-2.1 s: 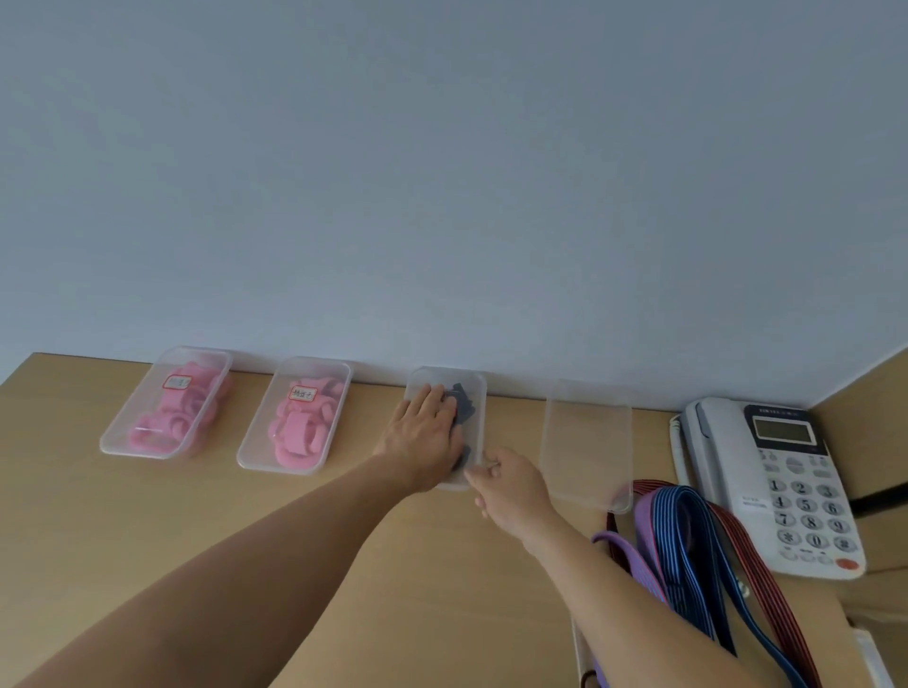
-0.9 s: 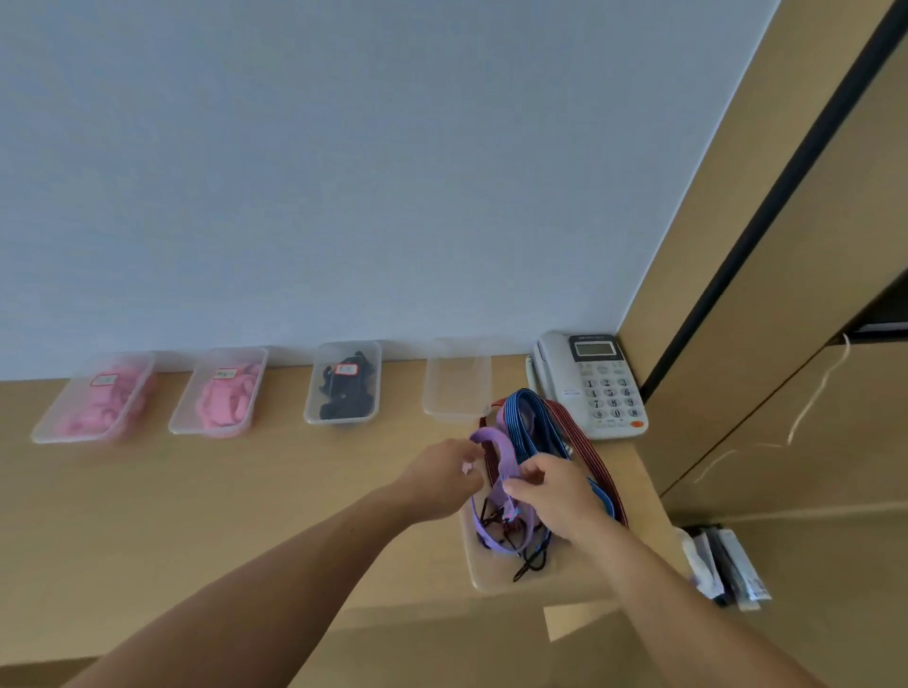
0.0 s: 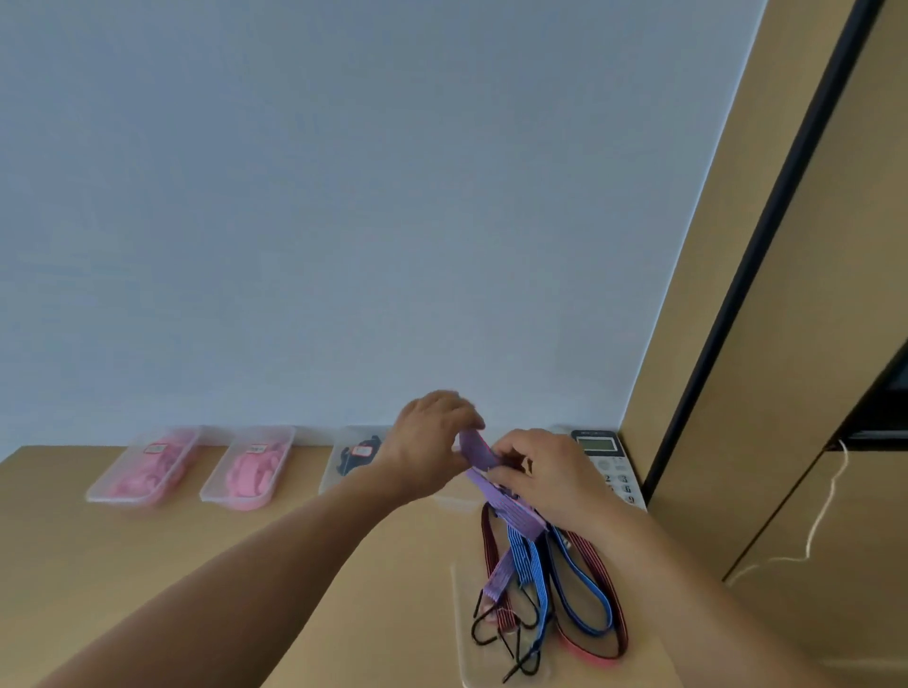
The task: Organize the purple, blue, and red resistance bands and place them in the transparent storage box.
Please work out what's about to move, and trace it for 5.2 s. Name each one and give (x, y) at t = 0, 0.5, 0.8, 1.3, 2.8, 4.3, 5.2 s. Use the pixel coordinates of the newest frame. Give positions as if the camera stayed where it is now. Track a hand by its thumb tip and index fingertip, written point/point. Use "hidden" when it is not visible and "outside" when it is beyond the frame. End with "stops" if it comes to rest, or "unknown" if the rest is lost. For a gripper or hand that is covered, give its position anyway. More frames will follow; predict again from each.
purple elastic band with hooks: (502, 501) (483, 539) (488, 510) (490, 558) (513, 406) (480, 372) (510, 449)
left hand: (472, 454)/(478, 421) (490, 509)/(480, 481) (499, 483)/(475, 471) (495, 500)/(499, 503) (474, 379)/(502, 378) (463, 336)/(489, 338) (482, 383)/(495, 381)
right hand: (489, 476)/(489, 466) (509, 478)/(510, 475) (536, 428)/(520, 414) (508, 438)/(510, 444) (497, 384)/(501, 367) (480, 373)/(479, 413) (501, 367)/(468, 404)

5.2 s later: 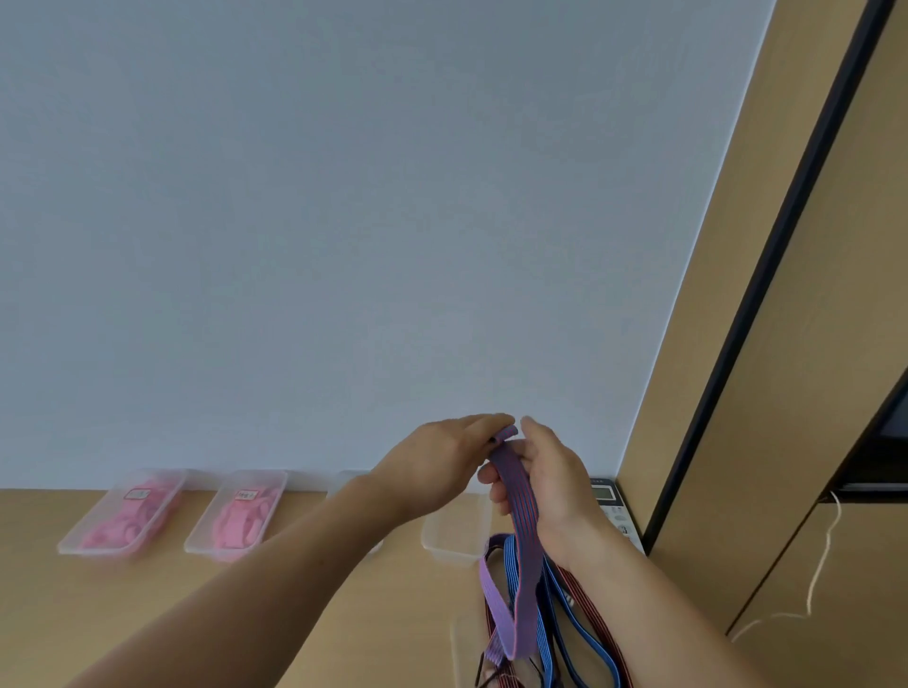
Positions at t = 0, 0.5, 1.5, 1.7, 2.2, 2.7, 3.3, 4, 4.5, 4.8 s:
purple elastic band with hooks: (521, 504) (522, 485) (518, 471) (527, 481) (525, 473) (545, 478) (580, 468) (558, 459) (527, 449) (501, 414)
left hand: (496, 437)/(507, 434) (474, 409)/(472, 372) (485, 427)/(491, 419) (476, 437)/(504, 418) (511, 427)/(521, 454) (505, 424)/(516, 414) (533, 438)/(537, 412) (528, 429)/(533, 414) (475, 421)/(514, 394) (486, 394)/(506, 411)
right hand: (513, 420)/(481, 457) (511, 427)/(488, 436) (513, 424)/(493, 463) (518, 407)/(491, 457) (516, 424)/(508, 462) (538, 425)/(519, 463) (571, 422)/(556, 458) (558, 419)/(541, 463) (518, 397)/(502, 434) (495, 411)/(488, 429)

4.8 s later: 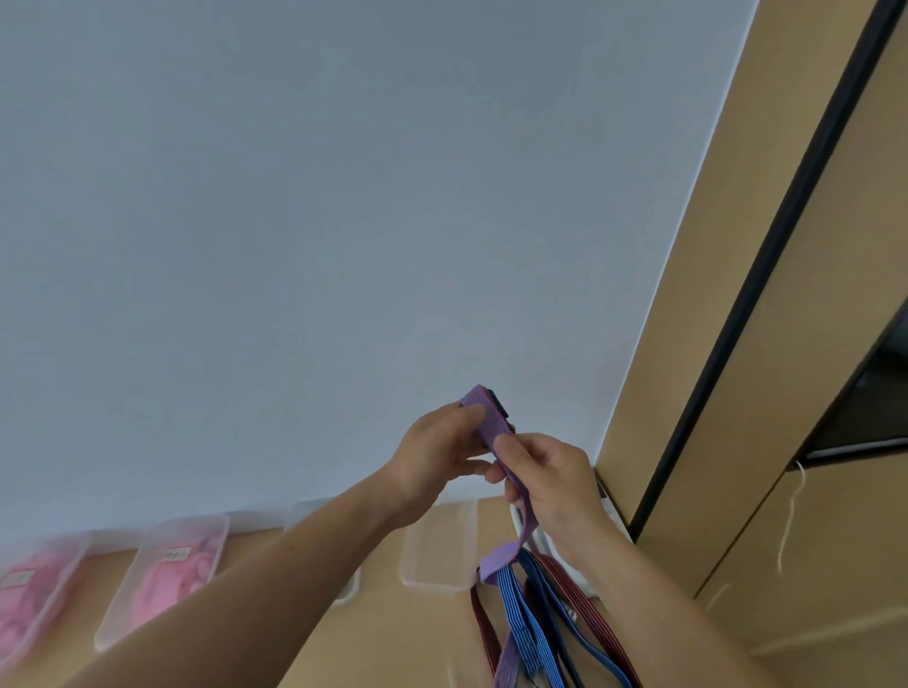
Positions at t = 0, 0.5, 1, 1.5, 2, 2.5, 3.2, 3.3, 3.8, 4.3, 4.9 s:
purple elastic band with hooks: (502, 440) (532, 440) (543, 438) (539, 441) (520, 422) (523, 441) (548, 453) (545, 451) (524, 439) (541, 453) (548, 441)
left hand: (483, 419)/(504, 433) (503, 394)/(498, 370) (494, 416)/(520, 394) (502, 400)/(518, 420) (514, 407)/(519, 405) (498, 426)/(500, 407) (499, 436)/(482, 397) (516, 415)/(531, 430) (515, 418)/(501, 411) (514, 434)/(516, 394) (506, 417)/(503, 387)
right hand: (495, 437)/(489, 461) (529, 400)/(518, 446) (531, 381)/(512, 437) (519, 396)/(512, 429) (515, 409)/(516, 457) (524, 407)/(510, 455) (539, 411)/(523, 453) (535, 416)/(535, 463) (527, 434)/(526, 484) (538, 404)/(518, 468) (540, 404)/(526, 446)

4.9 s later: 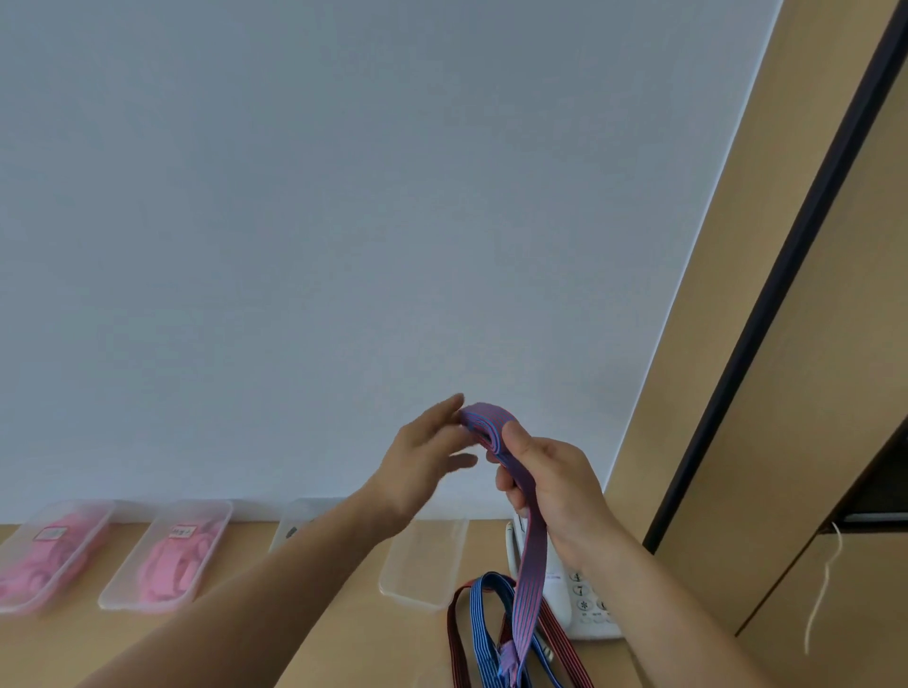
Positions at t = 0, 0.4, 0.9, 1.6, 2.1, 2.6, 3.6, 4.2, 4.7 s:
purple elastic band with hooks: (512, 462) (488, 441) (499, 462) (471, 444) (467, 441) (470, 436) (486, 439) (484, 432) (469, 424)
left hand: (471, 433)/(479, 404) (478, 421)/(478, 414) (479, 443)/(485, 406) (438, 376)/(471, 397) (423, 358)/(450, 396) (435, 352)/(479, 386) (476, 434)/(479, 397) (468, 409)/(485, 431) (466, 421)/(460, 389)
right hand: (503, 423)/(487, 464) (488, 445)/(486, 483) (506, 416)/(478, 477) (474, 452)/(467, 473) (475, 453)/(463, 480) (468, 442)/(467, 474) (504, 420)/(472, 470) (481, 432)/(468, 465) (478, 448)/(467, 472)

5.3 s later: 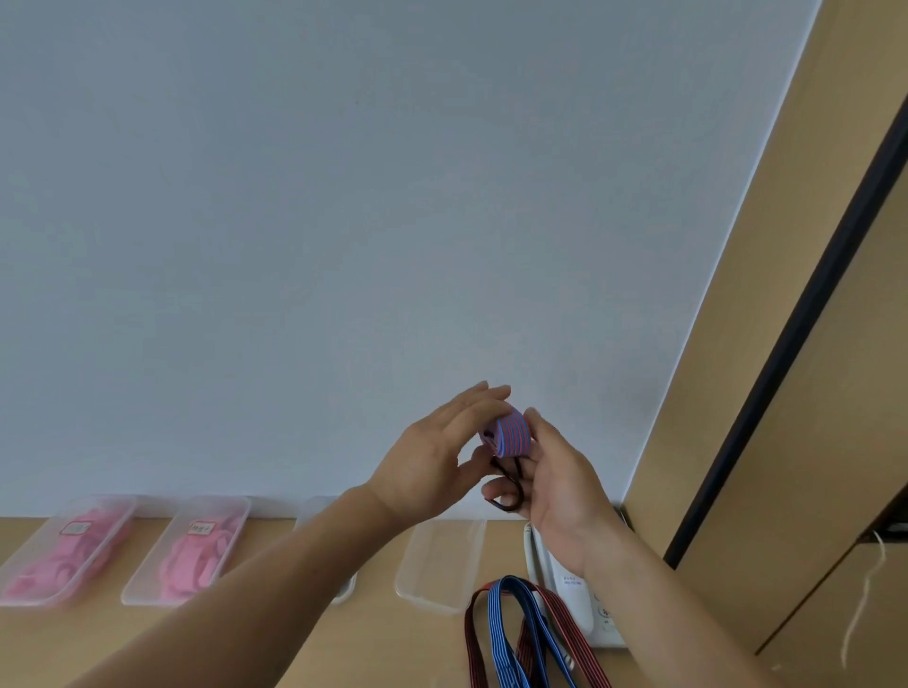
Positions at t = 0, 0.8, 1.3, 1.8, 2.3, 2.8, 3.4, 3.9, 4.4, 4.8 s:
purple elastic band with hooks: (509, 440) (466, 443) (432, 481) (446, 516) (442, 542) (433, 548) stops
left hand: (486, 446)/(506, 402) (452, 444)/(469, 450) (412, 469)/(436, 476) (405, 508)/(401, 513) (413, 547)/(419, 555) (409, 548)/(427, 549) (408, 550)/(426, 549) (409, 551)/(429, 550) (412, 545)/(418, 546) (420, 529)/(423, 523)
right hand: (517, 416)/(476, 442) (438, 462)/(467, 435) (431, 480)/(432, 481) (447, 506)/(454, 511) (445, 531)/(446, 531) (429, 527)/(434, 536) (419, 534)/(431, 538) (432, 543)/(429, 543) (435, 539)/(438, 544) (455, 521)/(453, 513)

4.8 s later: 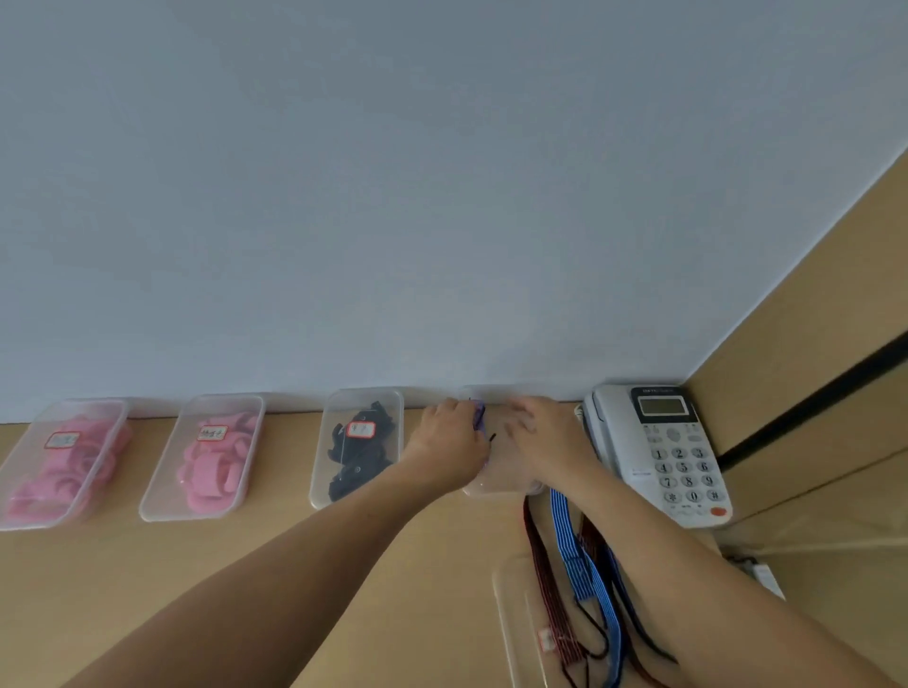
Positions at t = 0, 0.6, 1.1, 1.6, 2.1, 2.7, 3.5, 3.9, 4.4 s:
blue striped elastic band with hooks: (585, 575) (595, 570) (571, 550) (601, 544) (708, 579) (817, 629) (814, 598) (816, 597) (810, 603)
left hand: (473, 430)/(472, 421) (562, 533)/(568, 508) (553, 596)/(544, 560) (574, 587)/(564, 553) (664, 561)/(639, 555) (844, 424)/(845, 473) (773, 394)/(781, 423) (786, 371)/(771, 404) (761, 406)/(788, 401)
right hand: (514, 421)/(508, 408) (615, 601)/(649, 621) (559, 566)/(575, 535) (607, 537)/(621, 563) (668, 473)/(663, 499) outside/(761, 443) (821, 476)/(767, 478) (801, 461)/(755, 488) (790, 451)/(749, 506)

